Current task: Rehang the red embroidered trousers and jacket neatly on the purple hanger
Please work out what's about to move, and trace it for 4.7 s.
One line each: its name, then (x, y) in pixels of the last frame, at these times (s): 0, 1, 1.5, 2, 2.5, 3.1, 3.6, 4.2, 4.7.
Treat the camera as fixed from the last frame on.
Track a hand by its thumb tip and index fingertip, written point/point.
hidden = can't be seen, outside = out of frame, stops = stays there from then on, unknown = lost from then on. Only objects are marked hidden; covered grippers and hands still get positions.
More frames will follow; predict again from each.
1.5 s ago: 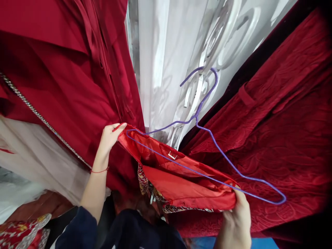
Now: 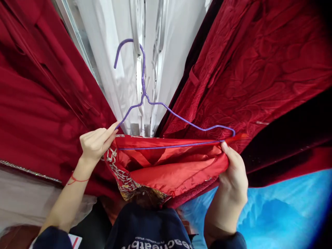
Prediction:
red embroidered trousers: (163, 167) (135, 170) (127, 173) (134, 170) (139, 174) (153, 168) (160, 162) (160, 161) (148, 159)
purple wire hanger: (148, 114) (148, 110) (155, 110) (167, 103) (166, 94) (149, 104) (140, 111) (147, 105) (152, 111)
left hand: (115, 131)/(117, 123) (114, 130)/(116, 122) (118, 133)/(122, 124) (124, 131)/(127, 123) (126, 130)/(130, 123) (116, 129)/(119, 122) (113, 129)/(116, 122) (115, 133)/(119, 123) (113, 135)/(116, 127)
right hand: (221, 143)/(215, 146) (222, 157)/(209, 156) (126, 192)/(136, 181) (161, 186)/(161, 182) (172, 192)/(174, 193) (208, 152)/(206, 159) (225, 143)/(228, 148) (224, 125)/(216, 122) (182, 129)/(172, 127)

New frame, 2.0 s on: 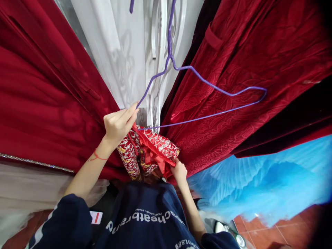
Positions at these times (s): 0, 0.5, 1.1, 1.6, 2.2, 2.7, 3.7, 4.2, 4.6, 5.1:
red embroidered trousers: (147, 152) (154, 155) (172, 147) (182, 140) (186, 138) (171, 138) (164, 125) (164, 138) (164, 128) (158, 115)
purple wire hanger: (172, 80) (172, 71) (156, 82) (150, 89) (158, 80) (160, 86) (186, 46) (180, 103) (186, 80) (180, 43)
left hand: (135, 112)/(137, 103) (137, 111)/(140, 103) (125, 110)/(129, 101) (121, 111)/(126, 101) (127, 114)/(133, 100) (124, 116)/(127, 107) unknown
right hand: (172, 165)/(171, 161) (184, 168)/(186, 169) (228, 126)/(224, 134) (253, 112)/(255, 118) (262, 89)/(252, 86) (208, 101)/(195, 99) (198, 64)/(193, 73) (180, 109)/(185, 117) (188, 87)/(197, 98) (182, 57)/(201, 68)

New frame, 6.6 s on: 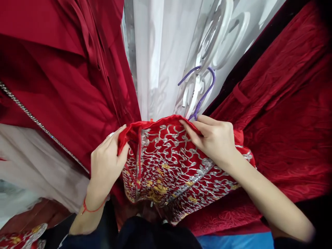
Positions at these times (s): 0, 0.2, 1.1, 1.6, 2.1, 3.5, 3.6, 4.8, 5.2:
purple wire hanger: (197, 112) (197, 113) (197, 113) (195, 114) (195, 113) (198, 114) (197, 114) (193, 116) (192, 116)
left hand: (125, 141)/(126, 132) (102, 147)/(102, 144) (149, 118)/(142, 137) (138, 137)/(133, 131) (131, 158)/(130, 149) (142, 130)/(144, 125) (144, 129)/(145, 124) (163, 136)/(155, 129) (160, 133)/(151, 134)
right hand: (184, 122)/(196, 136) (182, 124)/(195, 136) (181, 124)/(195, 137) (181, 125)/(194, 136) (181, 126)/(190, 134) (183, 126)/(192, 136) (184, 126)/(192, 136) (190, 140)/(203, 144) (225, 166)/(221, 141)

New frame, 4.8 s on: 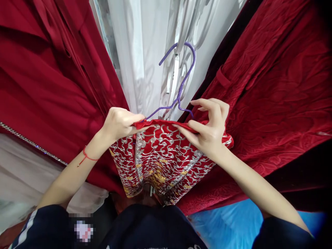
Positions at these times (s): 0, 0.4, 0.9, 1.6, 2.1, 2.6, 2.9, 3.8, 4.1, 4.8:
red embroidered trousers: (165, 156) (166, 154) (171, 148) (171, 152) (167, 153) (165, 153) (162, 151) (151, 158) (148, 155) (159, 154)
purple wire hanger: (177, 102) (177, 103) (180, 100) (182, 105) (182, 102) (182, 101) (183, 102) (180, 101) (188, 100) (187, 100)
left hand: (150, 126)/(141, 119) (146, 124)/(139, 125) (151, 127)/(140, 126) (154, 128)/(139, 131) (152, 128)/(139, 131) (151, 127)/(142, 131) (150, 127)/(142, 131) (115, 122)/(126, 125) (74, 100)/(107, 117) (138, 153)/(102, 128)
right hand: (176, 127)/(188, 129) (209, 147)/(205, 124) (230, 112)/(224, 116) (140, 165)/(143, 171) (138, 159)/(138, 164) (140, 161)/(139, 166) (138, 165)/(138, 170) (184, 112)/(189, 101) (192, 113)/(190, 102) (192, 113)/(188, 102)

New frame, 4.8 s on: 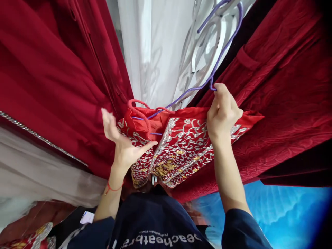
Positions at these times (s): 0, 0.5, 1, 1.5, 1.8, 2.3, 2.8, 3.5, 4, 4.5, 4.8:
left hand: (155, 141)/(120, 113) (153, 137)/(121, 123) (154, 150)/(147, 157) (150, 149)/(149, 151) (147, 155)/(148, 157) (147, 157)/(144, 154) (147, 160)/(144, 157) (149, 159)/(150, 157) (148, 158)/(149, 159) (149, 158)/(151, 157) (149, 157)/(149, 156)
right hand: (219, 95)/(211, 85) (219, 99)/(215, 84) (219, 99)/(216, 84) (176, 151)/(176, 148) (149, 154)/(149, 154) (150, 153)/(151, 153) (146, 162)/(145, 167) (153, 151)/(149, 153) (155, 142)/(150, 143) (161, 131)/(156, 132) (155, 131)/(154, 135)

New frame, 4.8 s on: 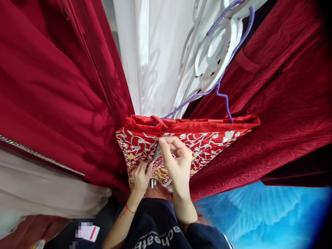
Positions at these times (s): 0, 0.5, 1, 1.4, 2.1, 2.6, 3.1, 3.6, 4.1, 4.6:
red embroidered trousers: (174, 145) (171, 146) (167, 157) (167, 156) (171, 150) (169, 156) (175, 158) (175, 155) (172, 150) (174, 148)
left hand: (151, 163)/(150, 161) (152, 164)/(150, 163) (143, 139)/(142, 128) (159, 134)/(155, 128) (154, 190)/(159, 188) (155, 156)/(154, 144) (164, 148)/(162, 150) (159, 148)/(162, 153) (158, 147)/(162, 149) (161, 150)/(164, 150)
right hand: (160, 139)/(158, 143) (159, 138)/(163, 152) (184, 132)/(190, 124) (171, 147)/(171, 147) (183, 191)/(172, 179) (172, 156)/(173, 143) (168, 157)/(165, 150) (169, 147)/(176, 140) (166, 150)/(176, 142) (169, 148)/(176, 144)

